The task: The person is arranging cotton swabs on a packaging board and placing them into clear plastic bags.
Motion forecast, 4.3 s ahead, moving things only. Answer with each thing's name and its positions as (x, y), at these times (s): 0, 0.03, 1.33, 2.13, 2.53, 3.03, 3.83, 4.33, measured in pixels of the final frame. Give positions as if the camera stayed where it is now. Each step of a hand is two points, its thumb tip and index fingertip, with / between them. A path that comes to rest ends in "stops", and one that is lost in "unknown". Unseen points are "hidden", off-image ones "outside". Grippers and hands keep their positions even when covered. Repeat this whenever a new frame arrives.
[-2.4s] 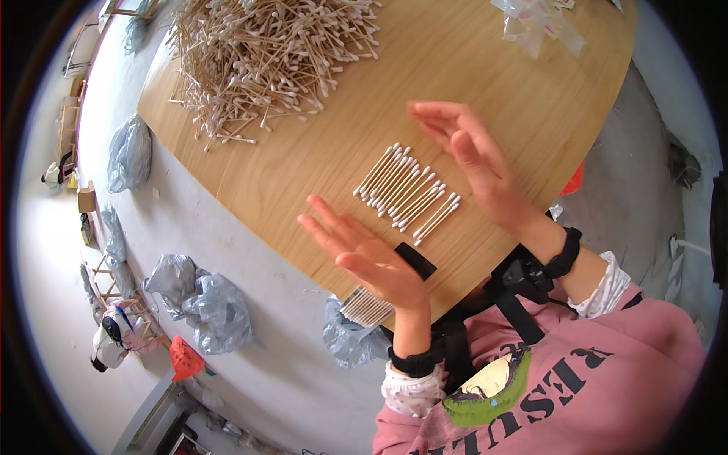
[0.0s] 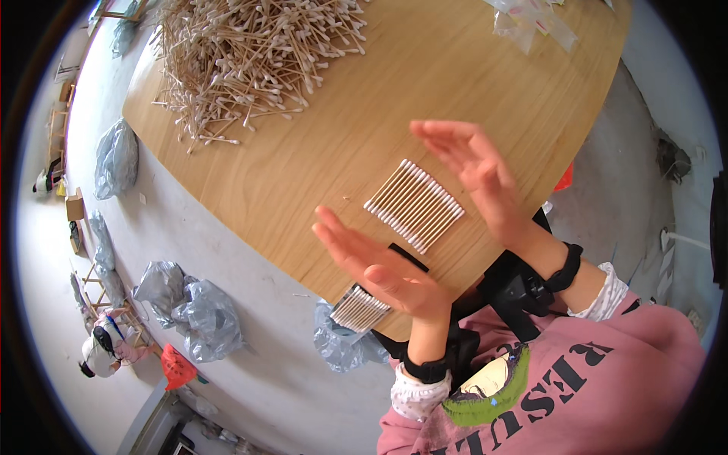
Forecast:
single cotton swab: hidden hidden hidden hidden hidden (430, 219) (577, 165) hidden
left hand: (373, 271)/(319, 221) (381, 269)/(315, 225) (471, 224)/(376, 188) (370, 273)/(328, 221) (348, 266)/(320, 205) (513, 267)/(452, 219) (501, 260)/(432, 207) (474, 221)/(379, 175)
right hand: (485, 161)/(431, 125) (487, 155)/(440, 119) (578, 153)/(584, 146) (445, 206)/(403, 150) (448, 174)/(392, 136) (452, 204)/(453, 199) (590, 169)/(594, 163) (490, 172)/(487, 156)

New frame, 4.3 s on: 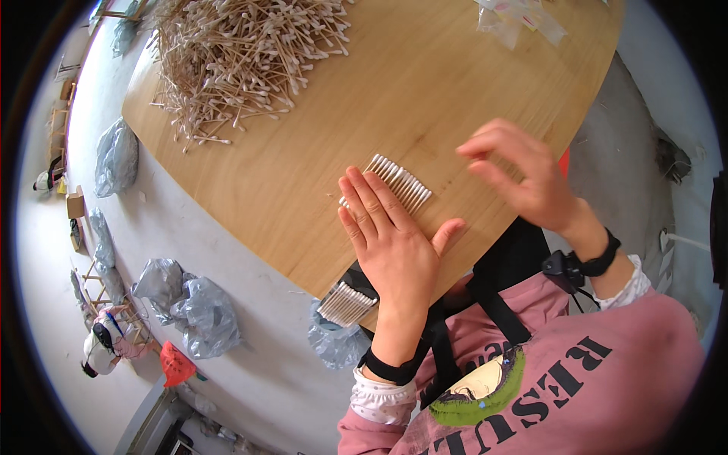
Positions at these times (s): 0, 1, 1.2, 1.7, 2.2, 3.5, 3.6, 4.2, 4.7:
row of cotton swabs: (389, 195) (389, 204) (390, 207) (387, 212) (390, 212) (396, 206) (397, 205) (402, 218) (408, 207)
single cotton swab: hidden hidden hidden hidden hidden (462, 120) (515, 123) hidden hidden
left hand: (461, 218)/(365, 173) (317, 270)/(290, 216) (328, 260)/(301, 198) (344, 273)/(307, 216) (333, 268)/(306, 209) unknown
right hand: (473, 169)/(470, 153) (432, 164)/(385, 125) (422, 172)/(375, 140) (427, 188)/(382, 139) (424, 184)/(374, 146) (488, 114)/(485, 104) (540, 125)/(541, 116) (442, 99)/(435, 77) (436, 160)/(419, 159)

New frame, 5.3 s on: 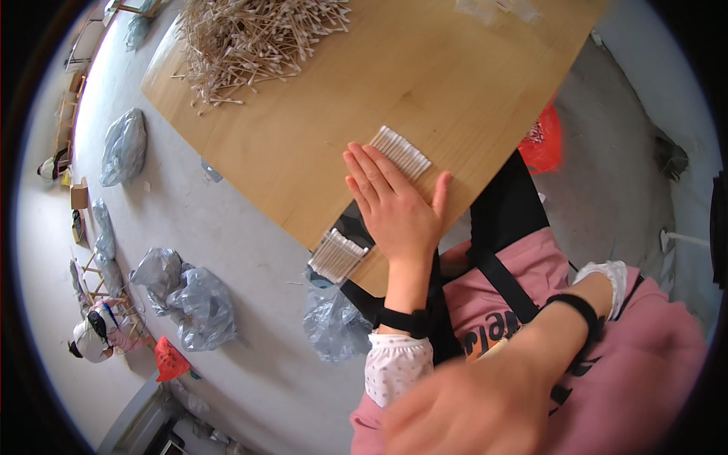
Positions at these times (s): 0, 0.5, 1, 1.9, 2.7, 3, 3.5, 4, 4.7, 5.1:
empty clear plastic bags: (496, 10) (496, 10) (496, 10) (414, 34) outside outside outside outside hidden hidden
yellow and white label card: outside outside outside outside (469, 140) (482, 216) (396, 355) (389, 308) (366, 223) (350, 228)
right hand: outside outside (504, 32)/(487, 12) (446, 59)/(434, 48) (482, 195)/(468, 153) (493, 206)/(492, 206) (415, 334)/(415, 317) (393, 296)/(404, 289) (380, 211)/(387, 206) (364, 219)/(376, 217)

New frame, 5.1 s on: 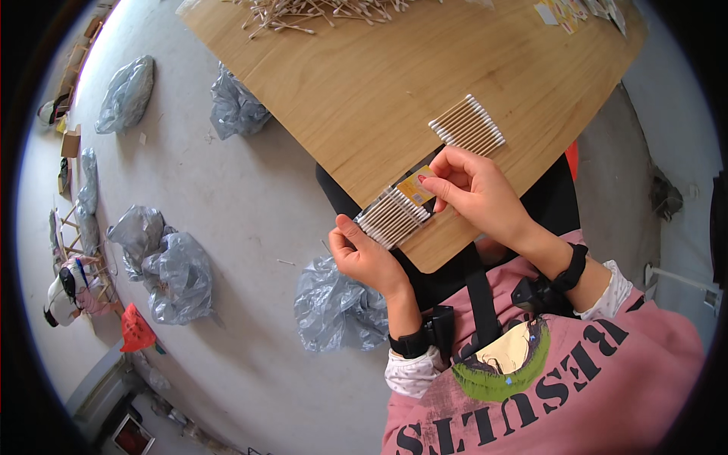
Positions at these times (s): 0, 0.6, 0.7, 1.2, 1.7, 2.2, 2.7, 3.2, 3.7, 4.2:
yellow and white label card: (419, 185) (414, 195) (406, 199) (399, 207) (395, 211) (396, 211) (394, 210) (393, 212) (389, 213) (384, 217)
left hand: (337, 217)/(362, 233) (343, 212)/(363, 226) (343, 211)/(364, 227) (337, 214)/(365, 233) (338, 215)/(364, 234) (364, 205)/(361, 222) (368, 203)/(360, 221) (341, 221)/(360, 231) (341, 219)/(358, 225) (346, 214)/(351, 225)
right hand: (423, 183)/(432, 185) (417, 190)/(432, 181) (411, 193)/(427, 185) (406, 202)/(418, 195) (405, 207)/(417, 199) (405, 207)/(419, 199) (406, 210)/(420, 201) (412, 216)/(413, 209) (424, 194)/(411, 195) (407, 202)/(376, 162)

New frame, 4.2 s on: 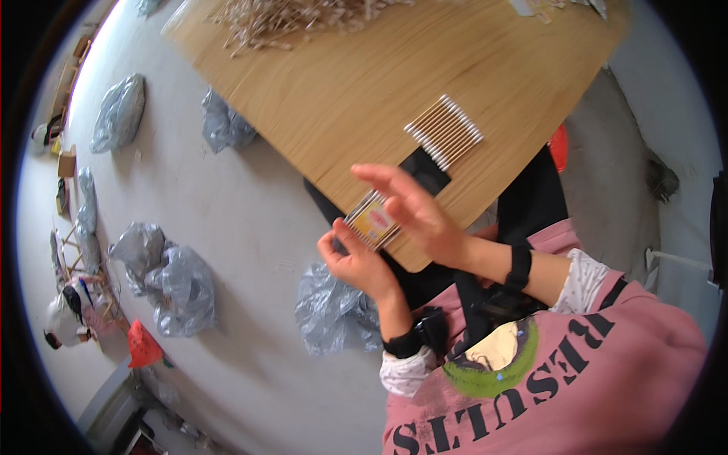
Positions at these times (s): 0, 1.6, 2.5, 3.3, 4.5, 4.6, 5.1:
row of cotton swabs: (444, 132) hidden hidden (453, 126) hidden hidden (460, 143)
small bunch of cotton swabs: hidden hidden hidden hidden (433, 116) (433, 115) (418, 84)
right hand: (388, 207)/(360, 170) (488, 133)/(484, 142) (485, 128)/(475, 135) (471, 120)/(470, 126) (465, 114)/(461, 112) (464, 115)/(460, 112) (432, 75)/(435, 69)

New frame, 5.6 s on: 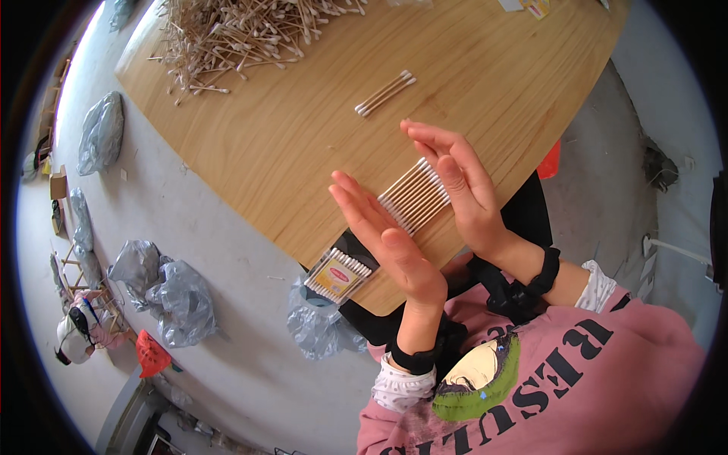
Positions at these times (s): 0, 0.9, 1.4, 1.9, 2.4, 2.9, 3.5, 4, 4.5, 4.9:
row of cotton swabs: (415, 196) (404, 207) (402, 206) (370, 239) (353, 262) (357, 257) (347, 266) (336, 276) stops
yellow and white label card: (337, 276) (337, 276) (337, 276) (350, 262) (351, 264) (351, 265) (343, 272) (334, 281) stops
clear bag of cotton swabs: (337, 276) (337, 276) (337, 276) (353, 259) (353, 260) (352, 261) (331, 280) stops
small bunch of cotton swabs: (386, 93) (386, 93) (386, 93) (386, 93) (386, 93) (386, 93) (386, 106) (404, 140) (425, 165) (357, 131)
handful of loose cotton swabs: hidden hidden hidden hidden hidden hidden hidden outside (395, 57) (384, 136)
left hand: (387, 237)/(329, 189) (346, 248)/(314, 198) (288, 302)/(265, 267) (297, 251)/(323, 245) (298, 253)/(322, 242) (290, 269)/(323, 279) (367, 208)/(343, 183) (396, 155)/(394, 145) (415, 181)/(414, 172) (403, 184)/(345, 149)
right hand: (448, 156)/(412, 132) (380, 177)/(348, 144) (384, 172)/(344, 142) (344, 211)/(309, 184) (328, 235)/(292, 210) (362, 222)/(329, 188) (412, 121)/(382, 90) outside (423, 53)/(420, 51) (406, 125)/(398, 119)

